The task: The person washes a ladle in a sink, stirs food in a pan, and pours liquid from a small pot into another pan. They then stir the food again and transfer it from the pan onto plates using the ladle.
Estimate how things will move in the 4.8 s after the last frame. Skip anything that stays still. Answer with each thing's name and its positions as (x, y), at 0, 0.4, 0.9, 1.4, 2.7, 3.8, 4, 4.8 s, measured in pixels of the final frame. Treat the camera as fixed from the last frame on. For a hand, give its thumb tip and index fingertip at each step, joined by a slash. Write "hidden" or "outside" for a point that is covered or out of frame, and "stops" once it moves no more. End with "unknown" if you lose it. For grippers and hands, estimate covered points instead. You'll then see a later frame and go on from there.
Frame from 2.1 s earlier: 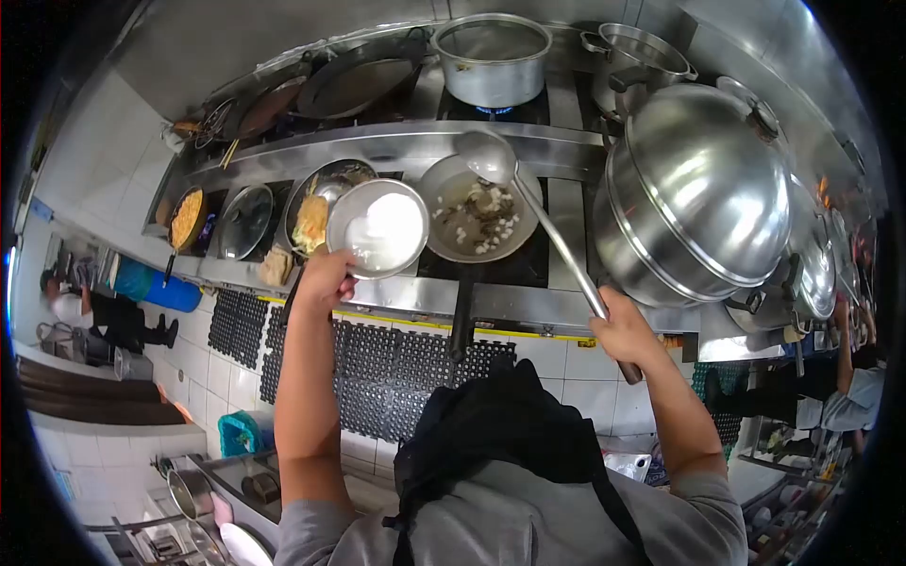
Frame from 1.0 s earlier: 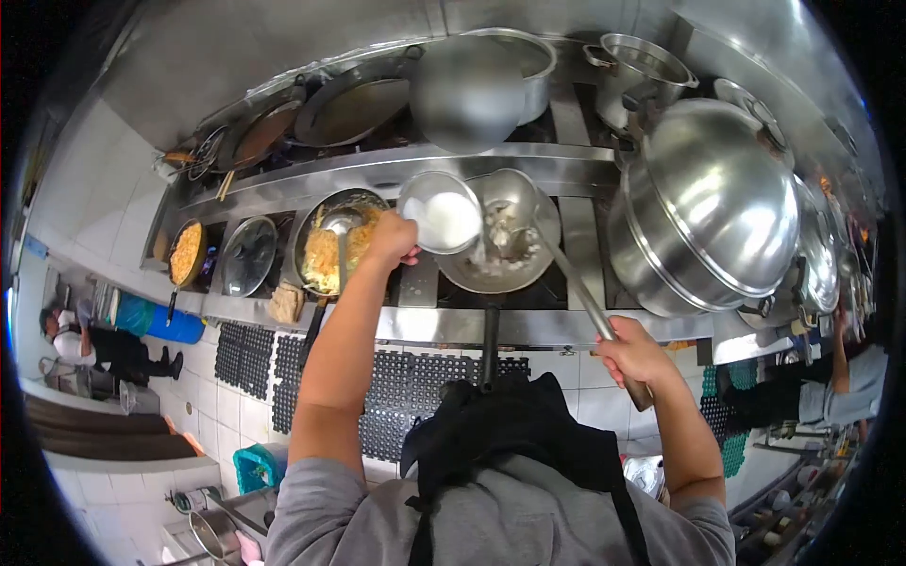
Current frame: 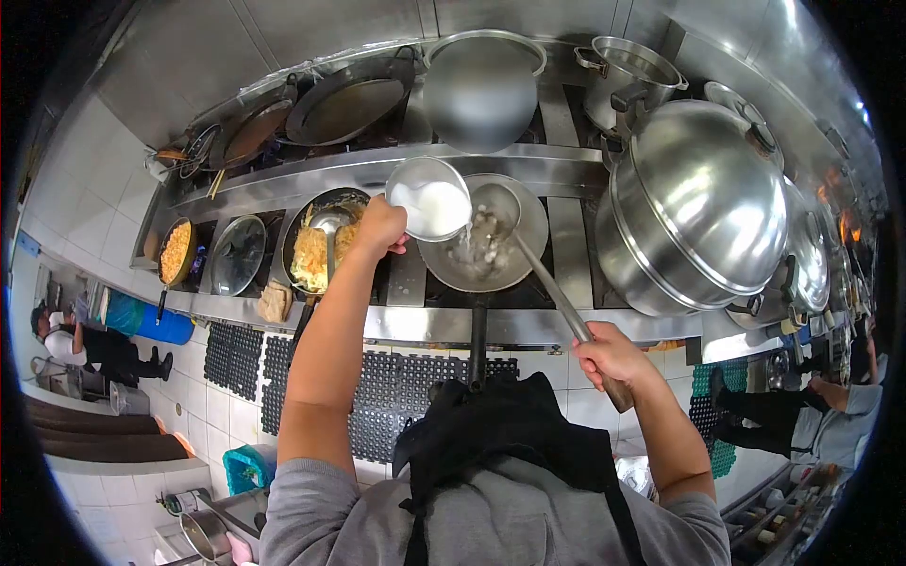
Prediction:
small metal bowl of white slurry: (428, 200) (433, 192) (433, 189) (448, 183) (434, 253) outside outside hidden
steel ladle with dark wooden grip: (546, 280) (554, 264) (538, 294) (555, 266) (543, 265) hidden hidden (510, 278)
left hand: (400, 216)/(407, 220) (405, 206)/(410, 210) (402, 203)/(408, 205) (407, 195)/(411, 202) (428, 285)/(429, 285) outside outside (256, 441)/(255, 433)
right hand: (577, 352)/(577, 350) (578, 325)/(587, 316) (569, 343)/(567, 343) (590, 329)/(596, 322) (591, 331)/(594, 313) (350, 472)/(332, 462) (342, 482)/(326, 474) (343, 374)/(359, 338)

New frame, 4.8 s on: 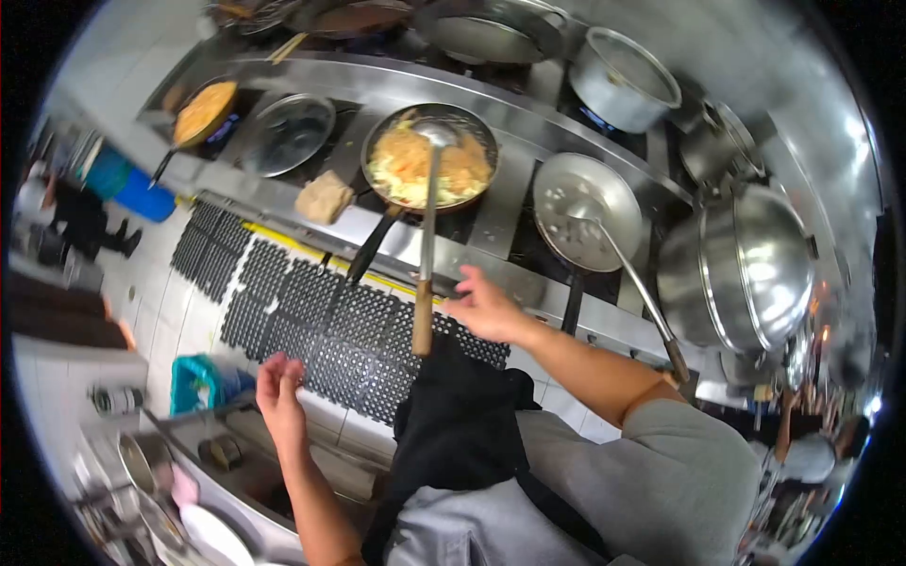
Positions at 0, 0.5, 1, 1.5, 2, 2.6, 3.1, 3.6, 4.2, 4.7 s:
steel ladle with light wooden grip: (429, 233) (433, 215) (433, 222) (433, 222) (433, 222) (453, 195) (483, 222) (354, 353) (357, 416) (329, 376)
black-handled frying pan of noodles and vegetables: (429, 158) (427, 156) (429, 158) (430, 160) (429, 159) (428, 157) (394, 188) (254, 367) (277, 430) (275, 419)
left hand: (287, 367)/(283, 355) (384, 236)/(386, 240) (382, 242)/(382, 243) (383, 241)/(383, 240) (383, 240)/(383, 240) (393, 235)/(383, 238) (409, 306)/(393, 307) (355, 466)/(340, 474) (366, 509)/(357, 517) (355, 505)/(347, 511)
right hand: (443, 306)/(466, 269) (412, 295)/(441, 276) (481, 322)/(487, 328) (470, 292)/(472, 295) (472, 295)/(474, 299) (457, 263)/(471, 238) (523, 275)/(521, 272) (420, 389)/(410, 377) (443, 437)/(403, 421) (409, 412)/(378, 394)

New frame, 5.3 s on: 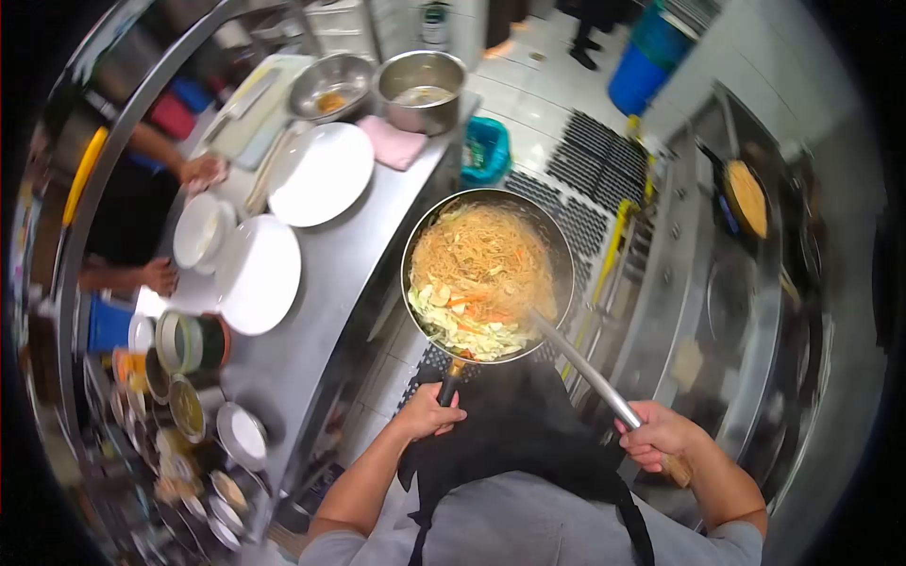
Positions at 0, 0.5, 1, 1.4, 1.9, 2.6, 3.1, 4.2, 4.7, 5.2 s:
steel ladle with light wooden grip: (578, 362) (562, 254) (455, 173) (392, 60) (408, 84) (418, 99) (440, 218) (344, 210) (281, 173) (311, 210)
black-handled frying pan of noodles and vegetables: (488, 275) (419, 277) (340, 261) (331, 223) (360, 259) (404, 326) (404, 337) (320, 338) (297, 364) (310, 379)
left hand: (465, 413)/(449, 406) (518, 398)/(503, 406) (468, 346)/(456, 356) (473, 273)/(462, 286) (522, 266)/(513, 282) (548, 355)/(539, 370) (543, 351)/(536, 365) (474, 352)/(467, 366) (444, 358)/(437, 376) (450, 379)/(444, 396)
right hand: (623, 446)/(628, 432) (675, 272)/(663, 261) (584, 145)/(566, 141) (514, 12)/(502, 12) (474, 59)/(467, 60) (480, 93)/(458, 83) (545, 194)/(528, 178) (457, 117)/(447, 122) (347, 135)/(338, 134) (382, 180)/(370, 172)

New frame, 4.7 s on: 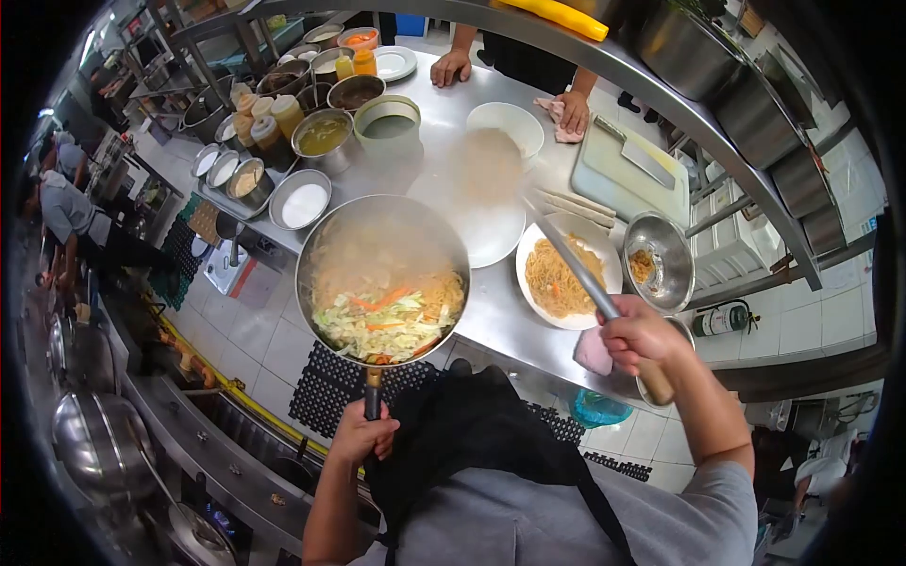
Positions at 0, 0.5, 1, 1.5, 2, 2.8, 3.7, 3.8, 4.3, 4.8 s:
steel ladle with light wooden grip: (571, 260) (536, 269) (459, 331) (375, 413) (395, 413) (484, 340) (536, 271) (537, 269) (544, 258) (513, 301)
black-handled frying pan of noodles and vegetables: (382, 280) (370, 291) (345, 297) (341, 317) (356, 327) (379, 276) (340, 293) (342, 294) stops
left hand: (399, 425)/(381, 418) (379, 427)/(363, 421) (336, 422)/(324, 416) (323, 439)/(312, 433) (323, 443)/(310, 437) (350, 409)/(338, 400) (330, 425)/(317, 419) stops
right hand: (606, 336)/(607, 325) (567, 343)/(574, 330) (514, 439)/(523, 424) (406, 493)/(412, 483) (443, 488)/(441, 483) (555, 467)/(546, 455) (561, 332)/(572, 330) (563, 333)/(572, 331) (576, 338)/(586, 321) (526, 377)/(540, 364)

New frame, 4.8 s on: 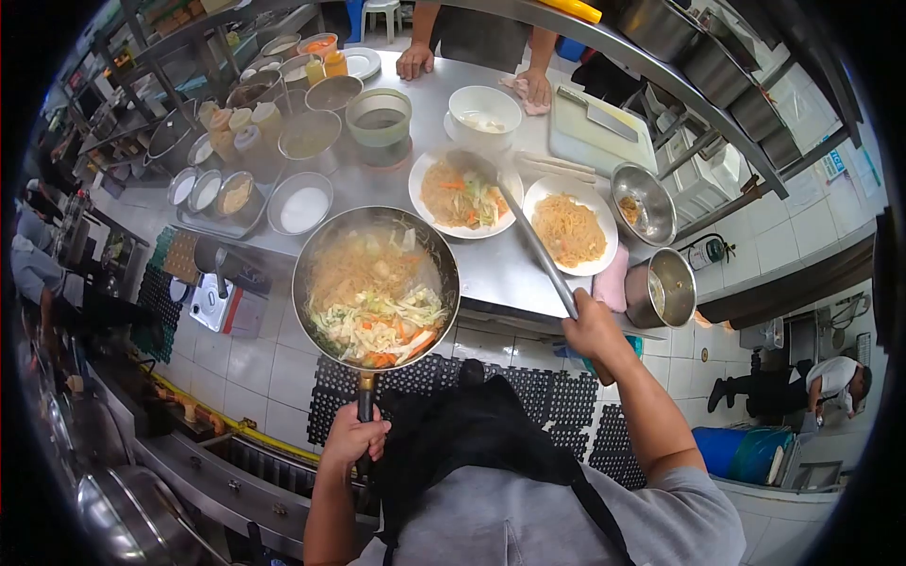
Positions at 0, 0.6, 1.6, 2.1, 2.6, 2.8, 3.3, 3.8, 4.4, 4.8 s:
steel ladle with light wooden grip: (541, 252) (530, 271) (609, 394) (597, 460) (603, 456) (618, 445) (664, 347) (672, 287) (660, 274) (652, 264)
black-handled frying pan of noodles and vegetables: (375, 289) (374, 290) (541, 332) (555, 379) (563, 378) (560, 363) (552, 287) (498, 287) (496, 295) (497, 297)
left hand: (388, 427)/(373, 421) (374, 425)/(360, 422) (499, 460)/(486, 457) (506, 485)/(497, 481) (511, 487)/(500, 484) (509, 477)/(498, 473) (494, 407)/(483, 398) (477, 426)/(464, 420) (483, 432)/(470, 428) unknown
right hand: (570, 318)/(577, 304) (579, 376)/(586, 360) (625, 481)/(631, 466) (629, 523)/(629, 514) (636, 511)/(634, 505) (647, 504)/(644, 498) (701, 445)/(696, 437) (701, 344)/(698, 337) (683, 329)/(686, 325) (675, 318)/(680, 315)

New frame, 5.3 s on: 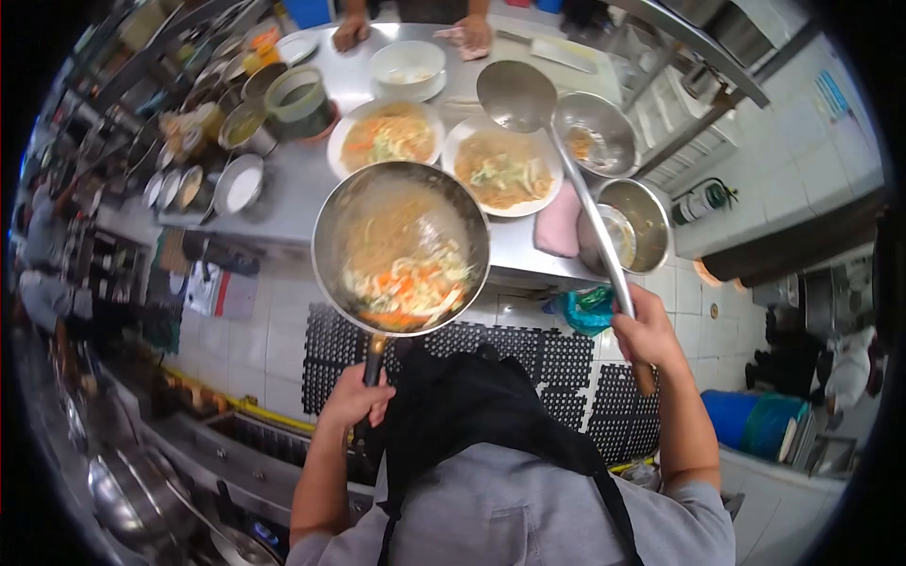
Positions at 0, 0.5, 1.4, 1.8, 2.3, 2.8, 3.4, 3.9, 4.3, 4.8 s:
steel ladle with light wooden grip: (592, 212) (529, 263) (447, 388) (406, 295) (405, 184) (408, 282) (378, 346) (400, 366) (354, 398) (355, 394)
black-handled frying pan of noodles and vegetables: (401, 249) (405, 258) (330, 280) (303, 289) (295, 281) (290, 270) (301, 288) (285, 278) (281, 273) (287, 282)
left hand: (393, 393)/(379, 389) (404, 406)/(388, 403) (336, 412)/(322, 408) (312, 420)/(300, 415) (317, 413)/(302, 411) (307, 398)/(295, 395) (305, 412)/(295, 409) (319, 406)/(308, 403) (329, 400)/(318, 399) (326, 407)/(313, 407)
right hand: (616, 320)/(619, 310) (602, 357)/(609, 340) (505, 501)/(504, 489) (465, 414)/(460, 397) (458, 261)/(465, 247) (482, 412)/(486, 402) (461, 463)/(468, 449) (465, 486)/(474, 474) (413, 510)/(412, 497) (423, 495)/(424, 484)

